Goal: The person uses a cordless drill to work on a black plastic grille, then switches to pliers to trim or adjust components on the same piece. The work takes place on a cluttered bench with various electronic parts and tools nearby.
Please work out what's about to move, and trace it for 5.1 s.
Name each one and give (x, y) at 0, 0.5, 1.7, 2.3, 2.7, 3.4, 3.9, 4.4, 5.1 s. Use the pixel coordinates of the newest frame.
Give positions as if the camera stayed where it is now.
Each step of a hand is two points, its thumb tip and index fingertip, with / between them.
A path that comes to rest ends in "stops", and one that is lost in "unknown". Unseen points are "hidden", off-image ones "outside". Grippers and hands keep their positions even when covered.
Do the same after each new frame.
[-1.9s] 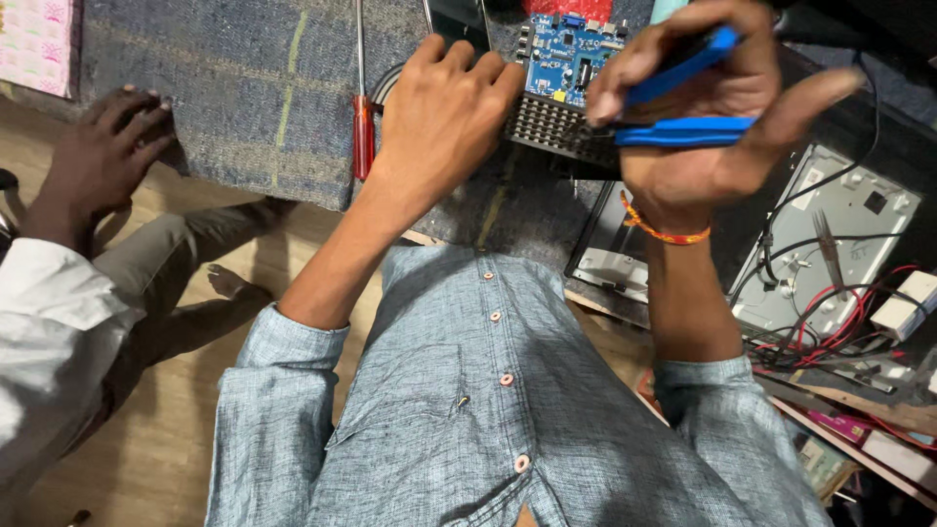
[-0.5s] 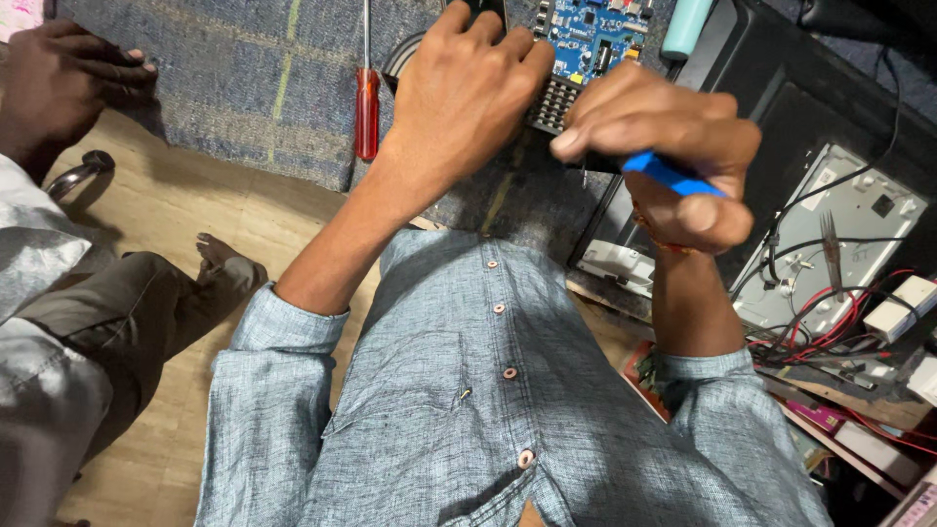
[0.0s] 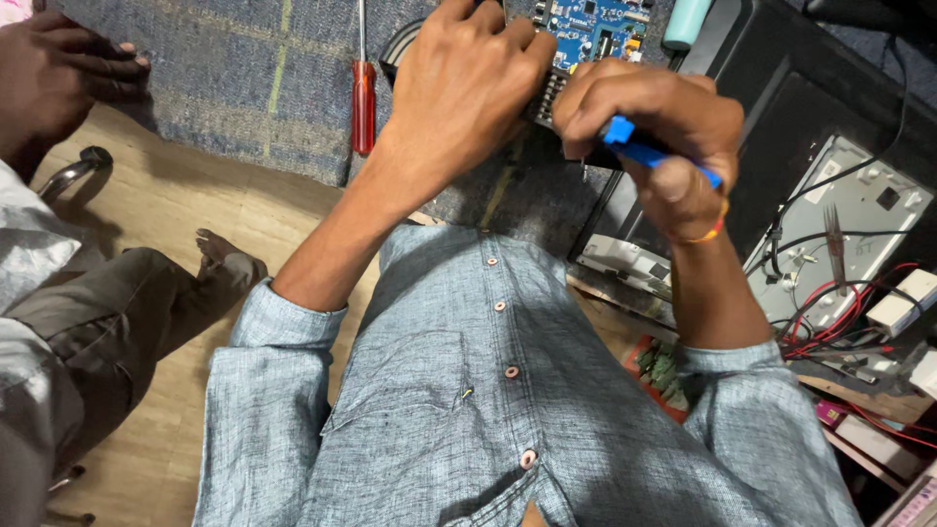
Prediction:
blue-handled cutting pliers: (637, 149) (685, 118) (635, 159) (646, 148) (689, 107) (649, 124) (634, 135) (582, 112) (603, 119)
left hand: (525, 71)/(519, 57) (523, 64)/(517, 57) (521, 63)/(513, 52) (522, 69)/(520, 58) (515, 60)/(523, 43) (502, 64)/(505, 53) (508, 55)/(507, 46) stops
right hand: (677, 185)/(584, 127) (868, 146)/(731, 74) (696, 196)/(576, 101) (742, 170)/(631, 122) (880, 114)/(758, 62) (811, 148)/(677, 65) (781, 171)/(642, 89) (652, 154)/(589, 105) (685, 168)/(584, 97)

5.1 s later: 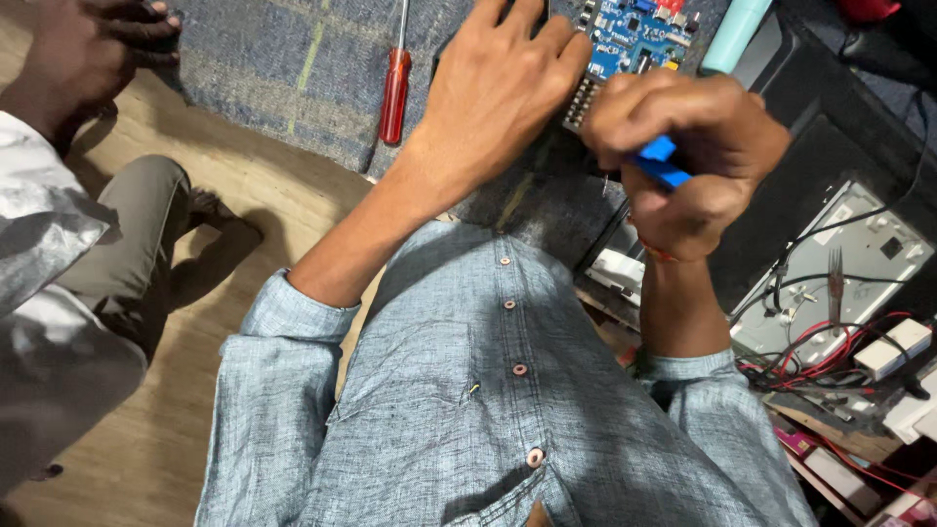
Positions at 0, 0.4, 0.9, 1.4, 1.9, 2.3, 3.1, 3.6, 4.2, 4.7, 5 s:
blue-handled cutting pliers: (656, 157) (706, 153) (762, 118) (702, 128) (658, 150) (658, 157) (758, 91) (712, 119) (654, 159) (737, 116) (766, 105)
black plastic grille: (580, 105) (587, 111) (594, 112) (582, 104) (575, 119) (582, 116) (596, 110) (580, 94) (573, 74) (590, 91) (592, 96)
left hand: (554, 73)/(549, 59) (556, 70)/(551, 61) (552, 68)/(556, 53) (547, 66)/(548, 55) (554, 73)/(556, 47) (545, 65)/(548, 49) (554, 64)/(555, 47) (542, 58)/(546, 47) (552, 77)/(546, 49) (550, 60)/(550, 49) (548, 61)/(550, 53)
right hand: (739, 220)/(634, 130) (886, 203)/(767, 122) outside/(864, 59) (888, 184)/(719, 32) (736, 199)/(595, 90) (706, 185)/(612, 122) outside/(849, 40) (917, 184)/(746, 41) (766, 234)/(577, 100) (926, 140)/(803, 63) outside/(871, 18)

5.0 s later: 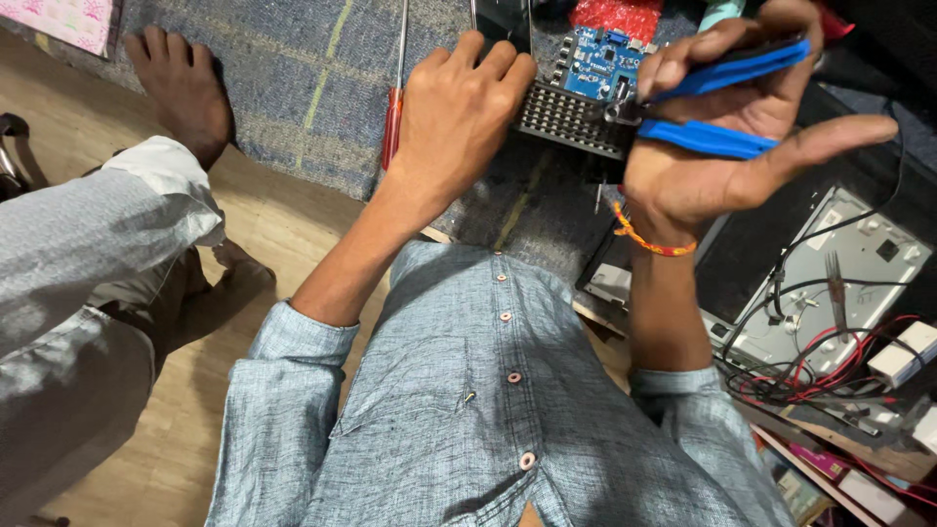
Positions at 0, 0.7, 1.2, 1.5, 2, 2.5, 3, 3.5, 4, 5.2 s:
blue-handled cutting pliers: (695, 111) (630, 128) (606, 141) (596, 138) (585, 144) (621, 144) (650, 142) (559, 150) (821, 76) (701, 143)
black plastic grille: (550, 114) (540, 110) (533, 108) (533, 100) (538, 106) (542, 112) (547, 109) (555, 122) (564, 135) (562, 133)
left hand: (510, 87)/(510, 79) (507, 83)/(505, 76) (512, 91)/(508, 79) (518, 92)/(507, 74) (523, 91)/(513, 74) (512, 79)/(507, 72) (512, 85)/(509, 82) (528, 110)/(513, 96) (512, 99)/(509, 95) (509, 106)/(513, 99)
right hand: (870, 156)/(766, 33) (790, 184)/(616, 70) (735, 180)/(554, 98) (675, 177)/(536, 99) (592, 170)/(524, 124) (722, 167)/(645, 105) (775, 176)/(653, 120) (580, 155)/(528, 182) outside (908, 195)/(762, 93)

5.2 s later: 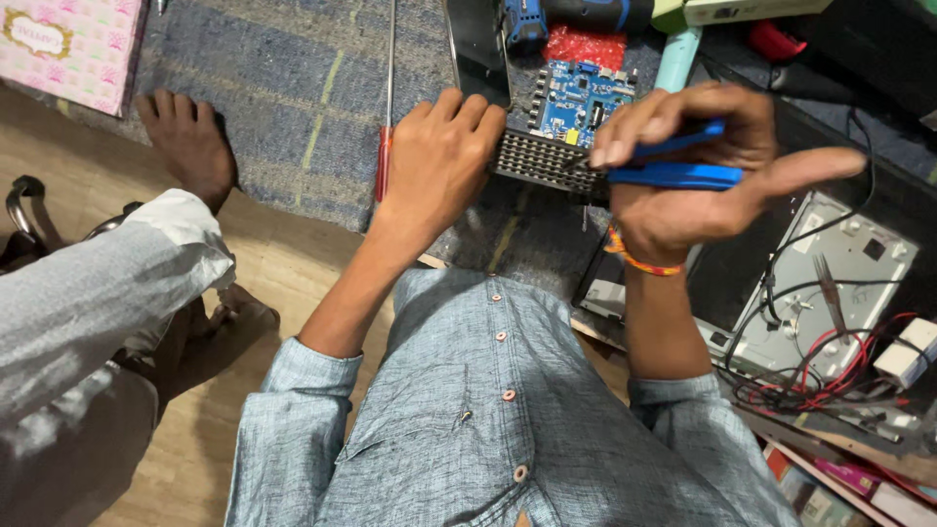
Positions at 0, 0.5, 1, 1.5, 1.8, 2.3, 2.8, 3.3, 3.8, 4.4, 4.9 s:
blue-handled cutting pliers: (651, 161) (577, 154) (571, 173) (552, 163) (515, 153) (527, 149) (575, 152) (635, 142) (567, 134) (523, 158) (608, 144)
black plastic grille: (533, 158) (512, 151) (508, 143) (508, 137) (501, 135) (490, 131) (518, 132) (528, 139) (521, 131) (502, 131) (526, 139)
left hand: (482, 137)/(484, 131) (484, 130)/(480, 128) (491, 134)/(490, 102) (490, 133)/(480, 104) (485, 142)/(478, 105) (487, 130)/(478, 100) (471, 120)/(476, 95) (466, 119)/(473, 100) (469, 118)/(474, 97) (468, 118)/(473, 95) (462, 122)/(473, 102)
right hand: (841, 196)/(696, 115) (740, 187)/(592, 100) (693, 219)/(540, 136) (635, 171)/(516, 127) (543, 182)/(468, 133) (541, 176)/(492, 141) (635, 157)/(561, 137) (805, 130)/(693, 95) (681, 139)/(557, 63) (540, 166)/(496, 144) (753, 142)/(640, 112)

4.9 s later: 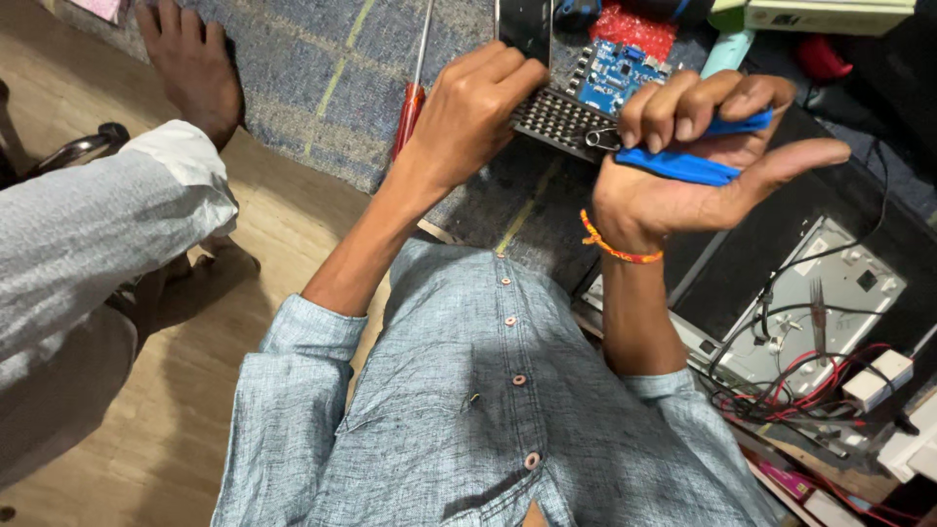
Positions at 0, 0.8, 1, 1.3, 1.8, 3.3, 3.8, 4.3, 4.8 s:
blue-handled cutting pliers: (674, 149) (730, 106) (707, 109) (681, 111) (669, 160) (601, 131) (657, 122) (687, 105) (659, 143)
black plastic grille: (578, 129) (598, 140) (595, 139) (593, 139) (584, 155) (564, 145) (568, 142) (585, 149) (583, 148)
left hand: (511, 99)/(532, 80) (521, 108)/(535, 88) (521, 104)/(533, 85) (515, 99)/(532, 85) (508, 137)/(522, 118) (519, 138)/(522, 115) (518, 133)/(522, 111) (517, 138)/(523, 119) (517, 133)/(521, 120)
right hand: (833, 172)/(718, 121) (929, 126)/(817, 11) (900, 130)/(738, 36) (867, 144)/(724, 15) (856, 218)/(756, 60) (696, 137)/(638, 69) (813, 70)/(709, 72) (869, 69)/(731, 54) (839, 211)/(735, 42)

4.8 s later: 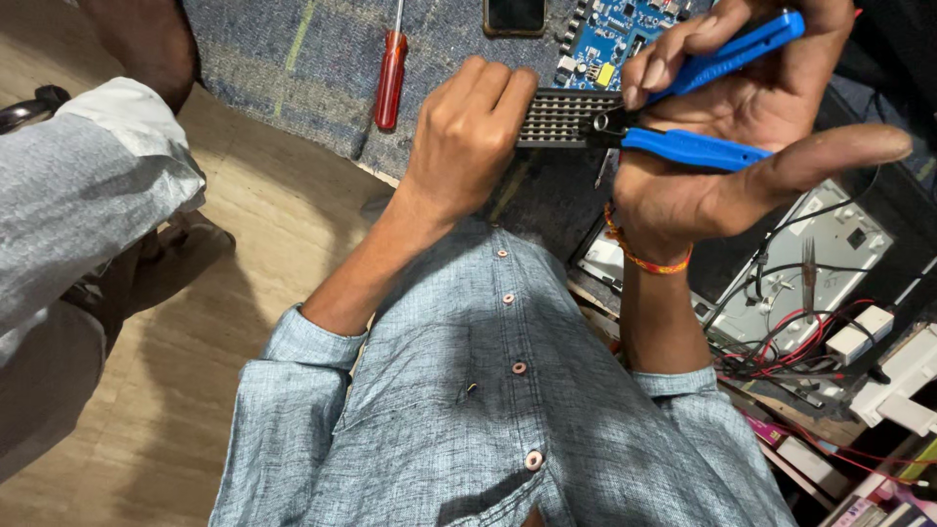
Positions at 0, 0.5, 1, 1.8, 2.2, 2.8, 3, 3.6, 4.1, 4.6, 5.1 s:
blue-handled cutting pliers: (681, 114) (644, 119) (616, 109) (682, 70) (700, 85) (679, 104) (670, 105) (608, 80) (615, 63) (689, 43) (656, 85)
black plastic grille: (589, 119) (584, 116) (577, 112) (585, 104) (597, 107) (590, 109) (588, 107) (579, 101) (593, 103) (599, 114) (593, 111)
left hand: (516, 103)/(521, 89) (518, 103)/(521, 87) (517, 96)/(521, 83) (512, 89)/(520, 76) (514, 91)/(522, 79) (511, 86)/(521, 77) (513, 88)/(520, 78) (513, 89)/(523, 69) (516, 91)/(524, 75) (511, 92)/(520, 80) (509, 92)/(519, 80)
right hand: (884, 190)/outside (793, 184)/(716, 0) (679, 97)/outside outside/(749, 31) (912, 55)/(780, 38) (876, 147)/outside (863, 153)/outside (676, 66)/outside outside outside (826, 123)/outside

